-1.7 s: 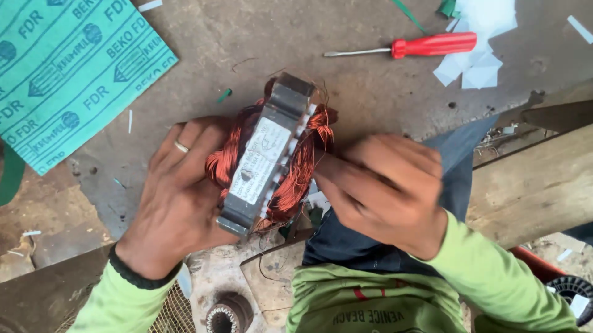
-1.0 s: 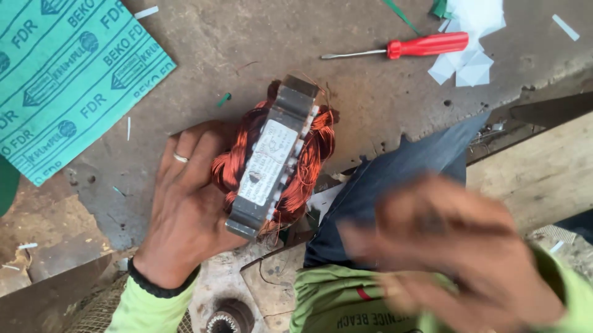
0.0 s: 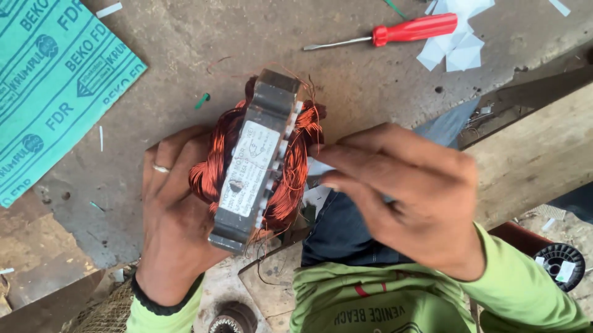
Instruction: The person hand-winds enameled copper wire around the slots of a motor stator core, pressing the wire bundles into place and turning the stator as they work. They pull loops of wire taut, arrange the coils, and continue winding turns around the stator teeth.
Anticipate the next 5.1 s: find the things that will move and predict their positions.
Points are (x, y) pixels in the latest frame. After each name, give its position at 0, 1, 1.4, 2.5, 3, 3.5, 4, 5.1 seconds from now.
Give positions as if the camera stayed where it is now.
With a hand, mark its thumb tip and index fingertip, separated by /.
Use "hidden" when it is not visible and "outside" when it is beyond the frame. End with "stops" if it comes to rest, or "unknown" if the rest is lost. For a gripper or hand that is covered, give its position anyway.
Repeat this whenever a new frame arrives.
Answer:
motor stator with copper windings: (256, 161) (256, 162) (249, 158) (236, 174) (224, 177) (263, 180) (208, 153) (198, 146)
left hand: (271, 210)/(242, 156) (266, 200)/(243, 142) (260, 197)/(243, 146) (258, 196)/(234, 160) (221, 208)/(206, 176) (264, 255)/(158, 152) (210, 134)/(130, 62) (194, 147)/(151, 95)
right hand: (329, 172)/(327, 148) (321, 183)/(316, 172) (320, 170)/(312, 159) (330, 183)/(312, 162) (329, 178)/(307, 156) (383, 186)/(358, 180) (283, 213)/(232, 200) (295, 188)/(242, 200)

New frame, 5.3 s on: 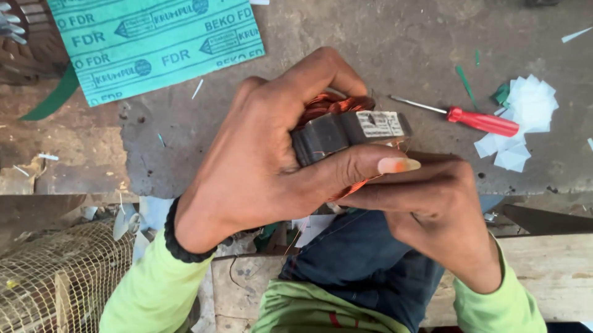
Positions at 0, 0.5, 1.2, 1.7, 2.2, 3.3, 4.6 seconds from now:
motor stator with copper windings: (345, 139) (335, 139) (325, 192) (285, 187) (295, 176) (307, 187) (347, 128)
left hand: (387, 161)/(355, 104) (370, 164)/(346, 122) (343, 233)/(358, 163) (287, 145)/(312, 133) (286, 153)/(308, 147) (328, 180)/(331, 162) (390, 244)/(328, 172)
right hand: (379, 195)/(345, 190) (340, 212)/(323, 193) (427, 222)/(407, 192) (322, 237)/(319, 210) (314, 221)/(292, 211) (459, 190)/(414, 113) (345, 221)/(356, 153)

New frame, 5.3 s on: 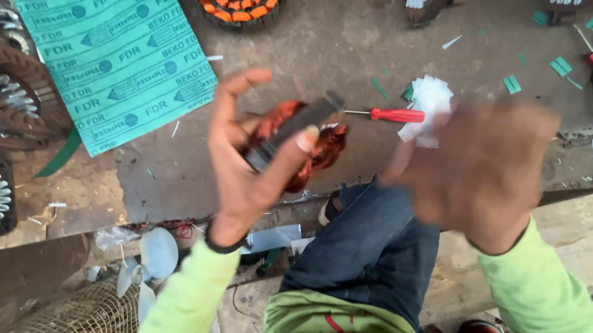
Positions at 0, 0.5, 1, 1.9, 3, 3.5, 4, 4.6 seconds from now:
motor stator with copper windings: (296, 141) (314, 149) (288, 167) (287, 175) (287, 171) (279, 169) (286, 170) (277, 171)
red-handled flat screwdriver: (378, 114) (440, 94) (349, 235) (344, 233) (322, 221) (323, 220) (320, 210) (323, 211)
left hand: (297, 132)/(267, 72) (328, 153)/(265, 42) (289, 160)/(245, 80) (285, 180)/(245, 102) (280, 178)/(224, 98) (272, 172)/(227, 97) (286, 174)/(232, 95) (278, 170)/(247, 102)
right hand: (381, 145)/(378, 121) (434, 104)/(437, 93) (320, 215)/(335, 201) (350, 236)/(340, 212) (317, 221)/(324, 214) (326, 230)/(326, 218) (321, 221)/(316, 210) (325, 227)/(325, 215)

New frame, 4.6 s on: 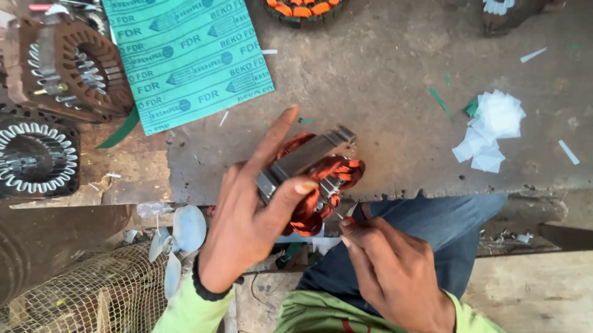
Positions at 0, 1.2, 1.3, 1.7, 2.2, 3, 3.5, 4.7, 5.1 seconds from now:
motor stator with copper windings: (310, 178) (295, 183) (296, 185) (300, 180) (302, 177) (308, 176) (299, 177) (324, 170) (350, 164)
red-handled flat screwdriver: (348, 222) (341, 224) (341, 225) (341, 224) (343, 221) (334, 213) hidden (378, 258) (378, 235)
left hand: (311, 178)/(290, 108) (290, 182)/(272, 108) (293, 183)/(276, 111) (298, 177)/(261, 95) (291, 175)/(273, 105) (310, 180)/(267, 104) (269, 161)/(267, 124) (331, 149)/(328, 115) (384, 161)/(380, 127)
right hand: (349, 238)/(350, 226) (346, 241)/(342, 228) (347, 242)/(343, 230) (344, 241)/(341, 228) (352, 240)/(339, 222) (321, 239)/(336, 206) (378, 298)/(357, 273) outside/(415, 329) outside/(409, 311)

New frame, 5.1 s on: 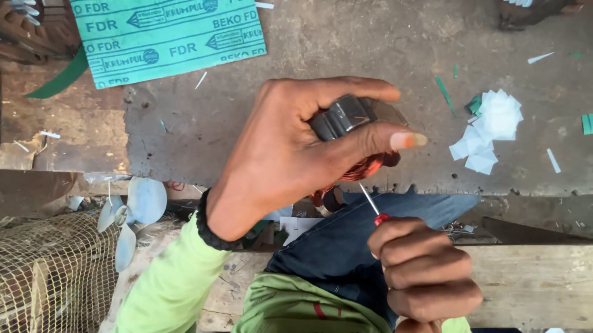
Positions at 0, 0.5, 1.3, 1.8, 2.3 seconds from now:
motor stator with copper windings: (357, 139) (362, 145) (332, 135) (282, 188) (330, 153)
red-handled flat screwdriver: (382, 220) (373, 203) (359, 177) (432, 98) (378, 47)
left hand: (402, 138)/(394, 98) (401, 148)/(394, 114) (334, 97)/(346, 70) (271, 205)/(245, 102) (338, 172)/(283, 76)
right hand: (396, 331)/(396, 295) (334, 283)/(378, 256) (316, 257)/(363, 249) (397, 195)/(436, 196) (485, 193)/(488, 192)

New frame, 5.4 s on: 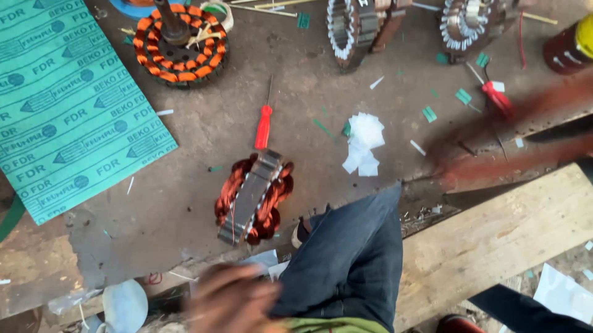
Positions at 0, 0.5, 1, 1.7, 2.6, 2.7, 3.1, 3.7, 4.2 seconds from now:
loose copper wire coil: hidden (358, 268) (310, 279) (301, 295) (303, 325) (297, 329) (308, 318) (351, 293) (390, 275)
left hand: (297, 308)/(280, 268) (352, 286)/(360, 288) (327, 294)/(320, 279) (303, 306)/(313, 281) outside outside (214, 312)/outside (288, 296)/(300, 317) (200, 286)/(194, 252)

